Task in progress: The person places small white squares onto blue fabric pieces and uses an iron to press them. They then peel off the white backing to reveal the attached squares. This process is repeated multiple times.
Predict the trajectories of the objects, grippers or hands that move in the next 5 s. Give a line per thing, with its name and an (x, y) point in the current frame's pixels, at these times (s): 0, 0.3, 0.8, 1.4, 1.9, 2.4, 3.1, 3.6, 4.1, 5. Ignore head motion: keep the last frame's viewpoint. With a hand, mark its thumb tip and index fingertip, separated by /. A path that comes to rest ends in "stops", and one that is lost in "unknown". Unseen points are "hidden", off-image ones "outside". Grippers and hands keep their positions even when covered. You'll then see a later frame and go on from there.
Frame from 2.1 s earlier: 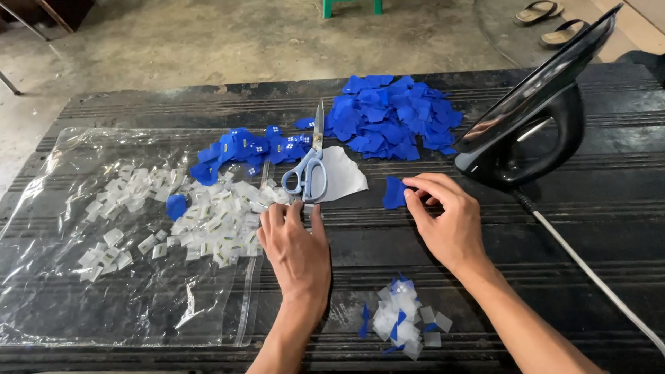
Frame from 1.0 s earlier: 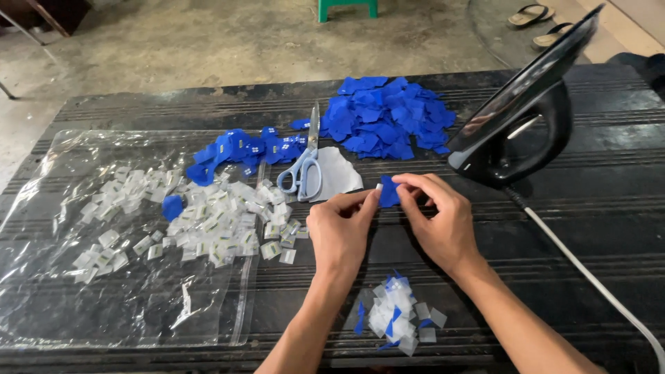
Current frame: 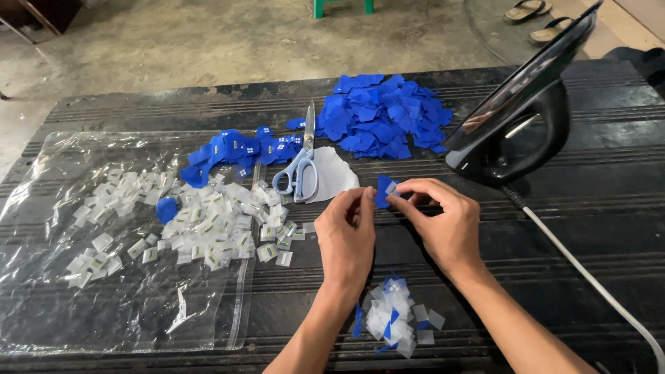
left hand: (370, 191)/(376, 195) (385, 190)/(384, 190) (380, 194)/(382, 192) (381, 195)/(386, 186) (382, 196)/(385, 188) (377, 193)/(384, 186) (374, 200)/(373, 194) (381, 204)/(380, 205) stops
right hand: (390, 196)/(396, 191) (387, 199)/(392, 191) (386, 199)/(387, 192) (386, 197)/(389, 186) (390, 197)/(392, 192) (383, 206)/(383, 199) (389, 200)/(388, 181) stops

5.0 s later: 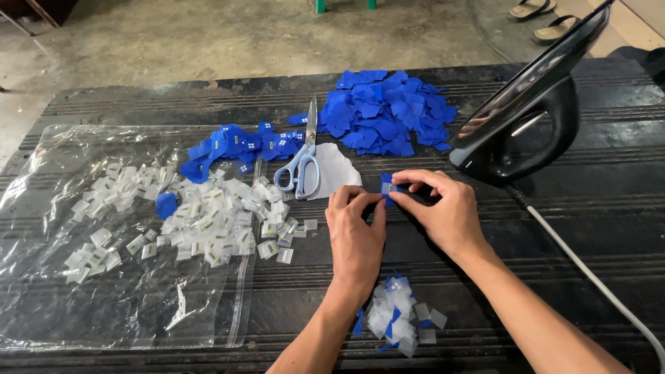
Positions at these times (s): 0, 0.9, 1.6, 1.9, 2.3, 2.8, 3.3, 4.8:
white pressing sheet: (334, 169) (334, 169) (334, 169) (332, 168) (335, 167) (385, 178) (393, 186) (393, 190)
left hand: (382, 198)/(380, 198) (383, 200)/(382, 201) (383, 199)/(381, 201) (365, 197)/(366, 195) (359, 198)/(357, 184) (403, 218)/(413, 186) (376, 200)/(379, 192) (395, 208)/(375, 188)
right hand: (391, 196)/(393, 176) (392, 196)/(393, 176) (393, 201)/(398, 177) (394, 201)/(397, 177) (393, 201)/(398, 177) (435, 159)/(414, 155) (410, 180)/(408, 178) (456, 167)/(442, 168)

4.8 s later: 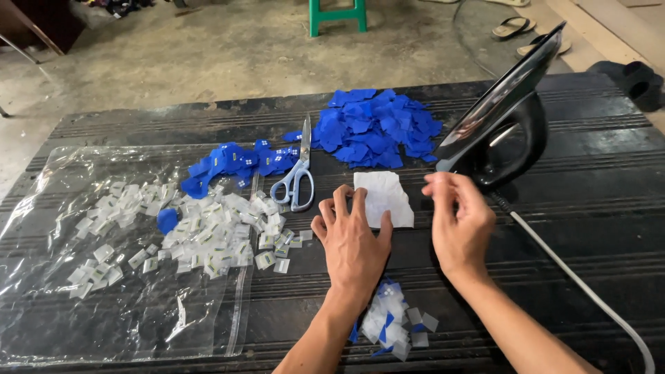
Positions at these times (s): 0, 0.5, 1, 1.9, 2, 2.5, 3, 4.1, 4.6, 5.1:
black clothes iron: (498, 123) (497, 124) (466, 123) (468, 188) (467, 189) (466, 188) (468, 189) (470, 177) (489, 120) (516, 126)
left hand: (385, 216)/(365, 198) (387, 215)/(366, 197) (391, 218)/(366, 200) (398, 223)/(364, 197) stops
right hand: (438, 176)/(426, 177) (520, 140)/(530, 147) (482, 105)/(495, 120) (426, 160)/(466, 168) (432, 161)/(470, 173) (431, 164)/(468, 172) (432, 165)/(467, 173) (435, 143)/(464, 153) (535, 85)/(526, 108) (585, 114)/(552, 140)

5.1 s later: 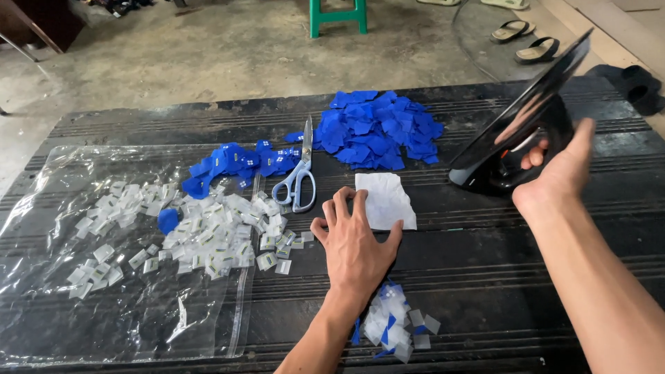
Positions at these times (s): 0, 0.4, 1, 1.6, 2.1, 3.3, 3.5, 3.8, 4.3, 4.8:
white pressing sheet: (384, 202) (385, 202) (382, 201) (381, 198) (380, 192) (375, 186) (376, 188) (378, 192) (350, 188) (337, 183)
left hand: (400, 224)/(367, 198) (400, 224)/(367, 199) (394, 219)/(367, 195) (383, 233)/(382, 213) (381, 218)/(381, 212) (371, 203)/(374, 205) (370, 205)/(373, 207) (373, 209)/(373, 212) (352, 210)/(352, 202) (364, 206)/(335, 191)
right hand: (588, 117)/(556, 143) (574, 126)/(552, 141) (430, 192)/(438, 193) (411, 205)/(410, 199) (414, 202)/(410, 199) (415, 202)/(404, 204) (407, 205)/(395, 204) (400, 213)/(387, 200) (401, 214)/(389, 210) (398, 212)/(387, 211)

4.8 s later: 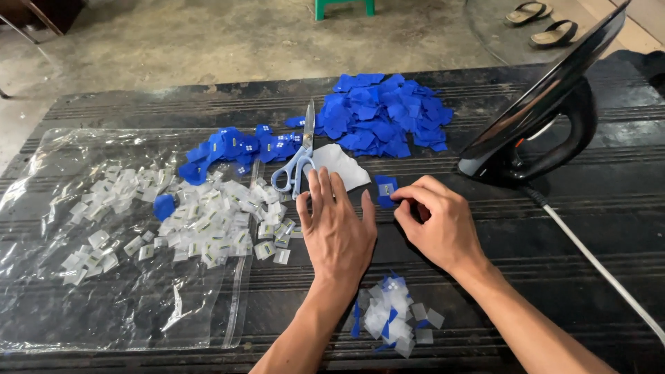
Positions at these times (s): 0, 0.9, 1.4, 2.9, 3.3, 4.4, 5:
blue fabric piece: (387, 191) (385, 191) (386, 193) (387, 199) (389, 203) (388, 209) (384, 208)
small translucent white label square: (386, 189) (385, 192) (387, 192) (392, 195) (392, 199) (387, 206) (393, 207)
left hand: (367, 195)/(336, 178) (387, 208)/(380, 190) (386, 208)/(380, 196) (368, 183)/(364, 172) (386, 185)/(374, 181) (376, 196)/(373, 184) (372, 194)/(366, 182)
right hand: (403, 201)/(391, 200) (394, 201)/(395, 200) (392, 203)/(396, 200) (397, 201)/(396, 178) (393, 205)/(394, 187) (395, 203)/(392, 195) (403, 208)/(401, 200)

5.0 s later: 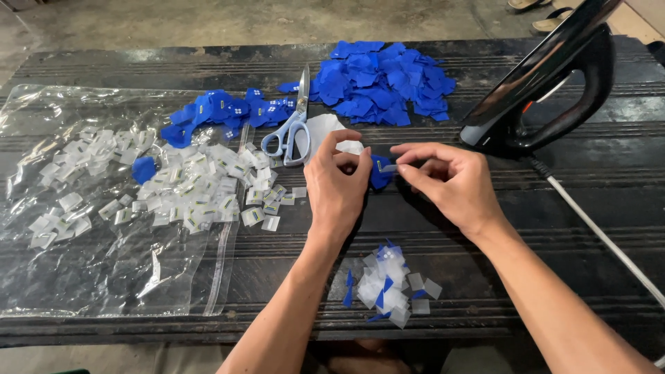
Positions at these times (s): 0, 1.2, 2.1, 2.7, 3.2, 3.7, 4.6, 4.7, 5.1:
blue fabric piece: (380, 171) (378, 167) (376, 166) (318, 122) (262, 98) hidden hidden hidden hidden
small translucent white label square: (390, 168) (393, 253) hidden hidden hidden hidden hidden hidden hidden
blue fabric piece: hidden hidden hidden hidden hidden hidden (393, 137) (393, 142) (387, 158)
left hand: (367, 154)/(361, 141) (366, 147)/(355, 131) (370, 151)/(345, 117) (300, 125)/(304, 115) (248, 99)/(250, 90) (268, 83)/(267, 72) (370, 165)/(378, 141) (364, 163)/(372, 141) (363, 160)/(370, 152)
right hand: (401, 169)/(398, 161) (396, 261)/(391, 246) (387, 166)/(384, 163) (397, 150)/(389, 166) (399, 152)/(389, 168) (396, 153)/(388, 170) (388, 159)/(396, 140) (390, 157)/(394, 145) (388, 167)/(387, 159)

